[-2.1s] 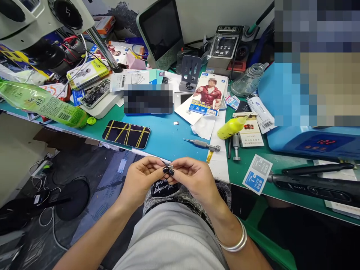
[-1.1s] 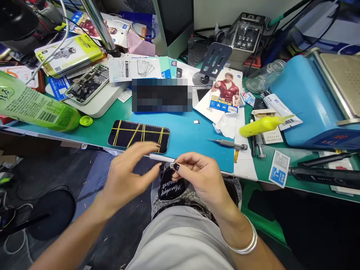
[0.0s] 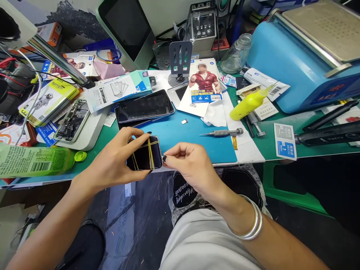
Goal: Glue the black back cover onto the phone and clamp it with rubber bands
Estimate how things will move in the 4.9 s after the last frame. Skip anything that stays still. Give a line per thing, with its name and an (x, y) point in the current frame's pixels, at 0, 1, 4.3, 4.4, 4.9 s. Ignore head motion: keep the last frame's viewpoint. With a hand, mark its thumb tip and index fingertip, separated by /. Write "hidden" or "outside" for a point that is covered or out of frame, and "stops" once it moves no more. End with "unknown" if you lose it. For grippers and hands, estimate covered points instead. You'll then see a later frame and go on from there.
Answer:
phone wrapped in yellow rubber bands: (144, 154) (160, 147) hidden hidden (285, 14)
left hand: (145, 162)/(154, 134) (168, 150)/(162, 116) unknown
right hand: (165, 158)/(165, 157) (187, 150)/(183, 142) unknown

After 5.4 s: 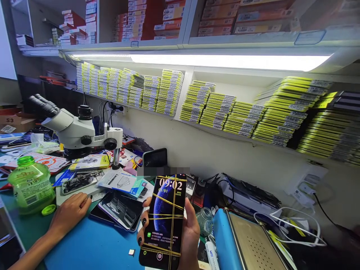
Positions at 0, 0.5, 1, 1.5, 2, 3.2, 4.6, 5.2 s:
phone wrapped in yellow rubber bands: (163, 222) (163, 223) (163, 222) (163, 223) (161, 224) (122, 246) (134, 225) (143, 226)
left hand: (89, 199)/(81, 208) (90, 199)/(82, 208) (91, 199)/(82, 209) (90, 199)/(83, 209) (90, 199)/(82, 209) (115, 217)/(139, 215) (117, 198)/(149, 198) (124, 198)/(156, 197)
right hand: (182, 195)/(150, 199) (182, 195)/(147, 201) (185, 196)/(145, 205) (188, 194)/(158, 197) (183, 195)/(147, 205) outside/(178, 268) outside outside

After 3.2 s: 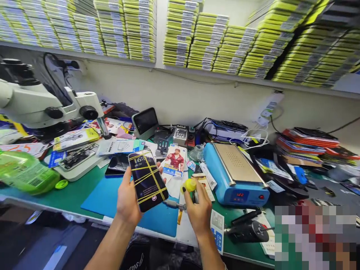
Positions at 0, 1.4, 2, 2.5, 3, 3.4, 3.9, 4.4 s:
phone wrapped in yellow rubber bands: (148, 180) (154, 164) (161, 162) (162, 160) (148, 163) (140, 169) (117, 176) (100, 184)
yellow squeeze bottle: (191, 185) (167, 235) (170, 236) (171, 232) (197, 196) (188, 188) stops
left hand: (134, 167)/(153, 160) (132, 152)/(160, 145) (138, 149)/(166, 143) (142, 146)/(167, 139) (130, 152)/(152, 144) (120, 160)/(141, 150) (93, 176)/(114, 158) (78, 187)/(101, 167)
right hand: (187, 190)/(189, 178) (167, 239)/(160, 210) (164, 236)/(165, 209) (167, 233)/(168, 207) (196, 197)/(198, 189) (189, 192)/(195, 183) (138, 199)/(140, 201) (121, 203)/(122, 202)

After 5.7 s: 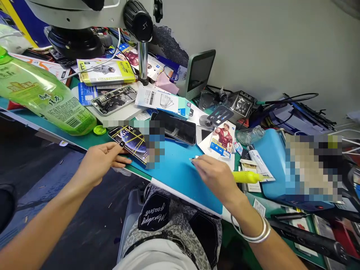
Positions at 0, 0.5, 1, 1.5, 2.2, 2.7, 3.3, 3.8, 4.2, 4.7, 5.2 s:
phone wrapped in yellow rubber bands: (133, 145) (135, 146) (143, 149) stops
small dark SIM tray: (191, 160) (195, 166) (187, 169) (182, 171) (184, 176) (182, 175) (184, 177) (184, 177) (183, 176) (176, 166) hidden
small white SIM card: hidden hidden hidden hidden hidden hidden hidden hidden hidden (182, 176) (196, 182)
left hand: (127, 144)/(128, 150) (131, 151)/(129, 159) (180, 172)/(184, 165) (181, 173)/(179, 172) (181, 175)/(182, 175) (180, 175)/(180, 176) (179, 176)/(184, 176) (178, 176)/(182, 177) (179, 176)/(182, 177) (173, 167)/(175, 165) (193, 158)/(195, 156)
right hand: (195, 164)/(191, 169) (199, 167)/(193, 171) (191, 172)/(187, 178) (196, 172)/(194, 167) (188, 180)/(185, 177) (186, 177)/(183, 176) (189, 180)/(184, 170) (190, 180)/(186, 164) (190, 183)/(187, 162) (186, 178)/(183, 173) (186, 179)/(183, 179)

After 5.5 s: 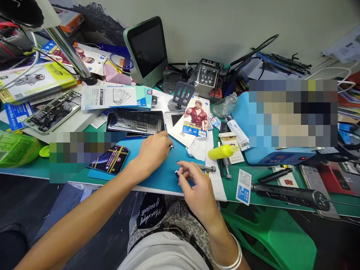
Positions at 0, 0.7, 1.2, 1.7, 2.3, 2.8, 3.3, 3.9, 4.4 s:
small white SIM card: (177, 173) (188, 166) (183, 156) (186, 157) (184, 163) (185, 170) (185, 174) (185, 175) hidden
SIM tray with white card: (172, 146) (180, 153) (180, 155) (183, 156) (183, 163) (184, 170) (183, 174) (184, 175) (184, 179)
left hand: (168, 144)/(170, 148) (183, 153)/(179, 148) (180, 154)/(179, 153) (182, 156)/(181, 156) (184, 165)/(181, 160) (181, 176)/(177, 170) (184, 171)/(178, 164) (183, 175)/(178, 172) (185, 183)/(180, 174)
right hand: (179, 172)/(174, 169) (194, 163)/(197, 162) (187, 158)/(183, 157) (190, 162)/(186, 155) (185, 166)/(186, 161) (186, 177)/(192, 169) (181, 180)/(189, 174) (185, 181)/(191, 174) (186, 185)/(186, 180)

